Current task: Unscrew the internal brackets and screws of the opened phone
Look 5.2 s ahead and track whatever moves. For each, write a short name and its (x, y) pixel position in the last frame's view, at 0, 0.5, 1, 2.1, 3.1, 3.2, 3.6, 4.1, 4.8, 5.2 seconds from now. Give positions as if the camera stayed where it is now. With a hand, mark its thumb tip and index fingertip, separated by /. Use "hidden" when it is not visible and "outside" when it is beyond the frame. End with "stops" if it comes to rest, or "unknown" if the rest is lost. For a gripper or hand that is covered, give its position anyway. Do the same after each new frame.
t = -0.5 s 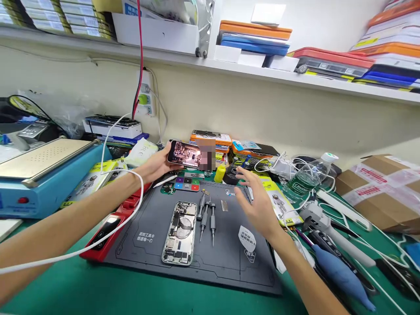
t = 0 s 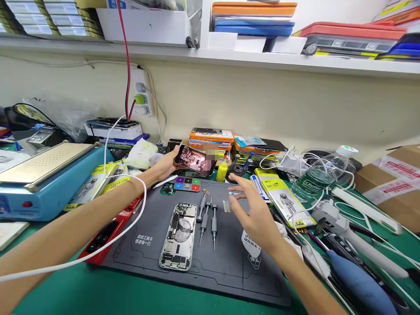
black smartphone playing video: (194, 160) (199, 167) stops
opened phone with exposed internals: (178, 236) (178, 236) (178, 236) (178, 236) (178, 236) (178, 236) (178, 234) (194, 226) (192, 223) (192, 221)
gray precision screwdriver: (214, 225) (214, 225) (214, 225) (218, 224) (217, 213) (217, 202) (216, 201) (218, 206) (197, 210) (194, 210)
left hand: (179, 146)/(189, 148) (188, 151)/(191, 153) (191, 154)/(191, 154) (178, 190)/(184, 187) (180, 185)/(184, 179) (174, 187)/(174, 186) (161, 273)/(171, 234) (182, 255)/(185, 224) (186, 202)/(185, 210) (184, 208)/(187, 205)
right hand: (233, 194)/(229, 175) (231, 196)/(228, 176) (228, 197)/(224, 179) (221, 214)/(212, 198) (219, 204)/(221, 183) (220, 203)/(224, 181) (218, 206)/(218, 185) (219, 205)/(218, 186) (196, 219)/(203, 189) (194, 222)/(193, 196)

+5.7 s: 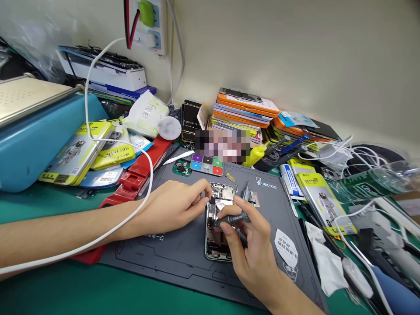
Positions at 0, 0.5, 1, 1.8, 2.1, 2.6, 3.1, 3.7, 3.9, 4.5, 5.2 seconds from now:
gray precision screwdriver: (233, 218) (224, 224) (224, 232) (227, 231) (238, 218) (243, 212) (237, 211) (230, 217) (229, 220) (230, 219) (253, 223)
left hand: (206, 198)/(207, 198) (205, 207)/(204, 209) (204, 224)/(202, 223) (205, 224)/(206, 221) (205, 222)/(207, 223) (207, 216)/(208, 218) (201, 210)/(193, 216) (200, 212)/(191, 216) (204, 212)/(198, 216) (207, 222)/(210, 224) (207, 219)/(208, 222)
right hand: (227, 224)/(235, 198) (223, 229)/(216, 209) (219, 243)/(223, 216) (231, 238)/(225, 211) (230, 224)/(246, 195) (238, 218)/(259, 186) (231, 217)/(246, 186) (223, 224)/(234, 198) (234, 228)/(233, 201) (231, 230)/(235, 200) (243, 228)/(273, 205)

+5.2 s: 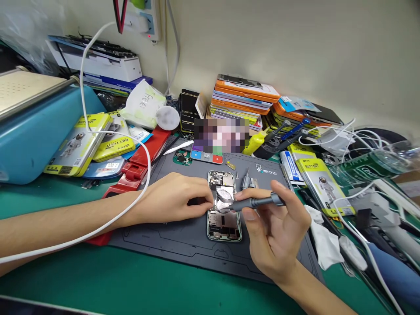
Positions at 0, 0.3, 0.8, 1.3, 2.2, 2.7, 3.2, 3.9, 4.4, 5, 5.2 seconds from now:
gray precision screwdriver: (253, 203) (243, 213) (231, 212) (224, 217) (235, 213) (240, 207) (234, 209) (230, 217) (232, 210) (242, 214) (247, 217)
left hand: (209, 203)/(210, 206) (203, 181)/(201, 187) (204, 191)/(203, 195) (209, 193)/(208, 197) (213, 220)/(216, 226) (209, 210)/(210, 214) (210, 204)/(205, 212) (207, 210)/(206, 213) (210, 212)/(212, 213) (209, 219)/(210, 223) (210, 209)/(213, 212)
right hand: (244, 209)/(272, 182) (236, 220)/(252, 192) (227, 221)/(235, 193) (221, 225)/(223, 203) (229, 223)/(244, 197) (234, 215)/(250, 182) (231, 218)/(238, 188) (239, 227)/(235, 203) (227, 219)/(238, 189) (234, 218)/(256, 197) (239, 220)/(251, 197)

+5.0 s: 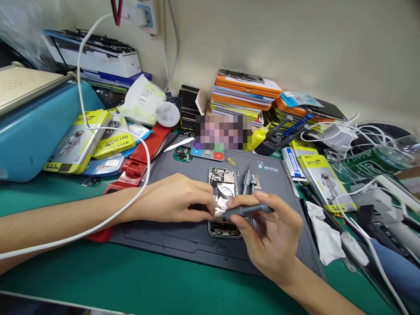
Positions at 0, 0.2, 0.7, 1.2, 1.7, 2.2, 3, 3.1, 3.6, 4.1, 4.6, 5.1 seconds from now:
gray precision screwdriver: (244, 210) (249, 213) (235, 218) (244, 209) (235, 220) (242, 217) (265, 189) (268, 183) hidden hidden hidden (263, 176)
left hand: (210, 215)/(212, 220) (211, 206)/(214, 208) (202, 177)/(201, 180) (202, 177)/(202, 182) (204, 177)/(198, 184) (210, 192)/(207, 193) (209, 192)/(208, 191) (208, 190)/(208, 190) (210, 187)/(210, 189) (206, 180)/(202, 188) (210, 187)/(205, 190) (215, 199)/(213, 201)
right hand: (236, 214)/(259, 193) (241, 216)/(253, 192) (231, 225)/(238, 202) (240, 215)/(246, 191) (236, 223)/(229, 211) (236, 227)/(238, 201) (260, 181)/(264, 159) (263, 175)/(263, 158) (263, 177)/(259, 179) (244, 183)/(261, 194) (253, 179)/(261, 195) (268, 180)/(272, 187)

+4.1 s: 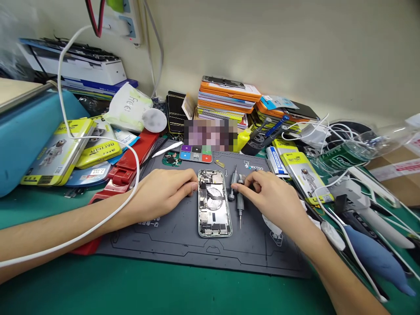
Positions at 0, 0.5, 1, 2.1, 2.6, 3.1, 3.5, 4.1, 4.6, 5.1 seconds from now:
gray precision screwdriver: hidden hidden (249, 175) (234, 194) (231, 194) (228, 193) stops
left hand: (194, 182)/(191, 190) (198, 188)/(194, 192) (203, 200)/(201, 202) (209, 213)/(207, 218) (208, 210)/(205, 216) (207, 212)/(205, 216) (208, 212)/(204, 215) (208, 215)/(203, 216) (208, 221)/(207, 221) (208, 218)/(207, 218)
right hand: (232, 183)/(247, 191) (239, 178)/(248, 192) (253, 178)/(258, 185) (237, 190)/(241, 175) (234, 188)/(237, 171) (233, 188)/(235, 171) stops

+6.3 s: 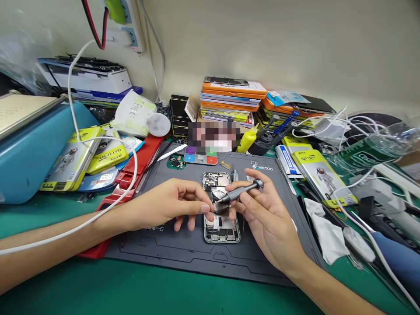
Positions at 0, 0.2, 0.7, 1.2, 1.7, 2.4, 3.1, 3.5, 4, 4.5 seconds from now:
gray precision screwdriver: (237, 192) (237, 192) (239, 192) (237, 192) (237, 192) (237, 192) (243, 198) (233, 205) (228, 204) (221, 208)
left hand: (214, 207)/(210, 210) (214, 204)/(208, 208) (213, 201)/(208, 208) (214, 204)/(209, 209) (215, 206)/(210, 210) (215, 207)/(210, 213) (203, 207)/(203, 210) (202, 210)/(204, 213) (201, 213)/(206, 213) (199, 213)/(205, 215)
right hand: (243, 190)/(245, 172) (244, 190)/(247, 173) (243, 192)/(248, 174) (242, 190)/(246, 171) (242, 188)/(244, 170) (241, 190)/(243, 171) (245, 199)/(256, 173) (228, 212)/(235, 187) (227, 211)/(231, 184) (225, 216)/(222, 187)

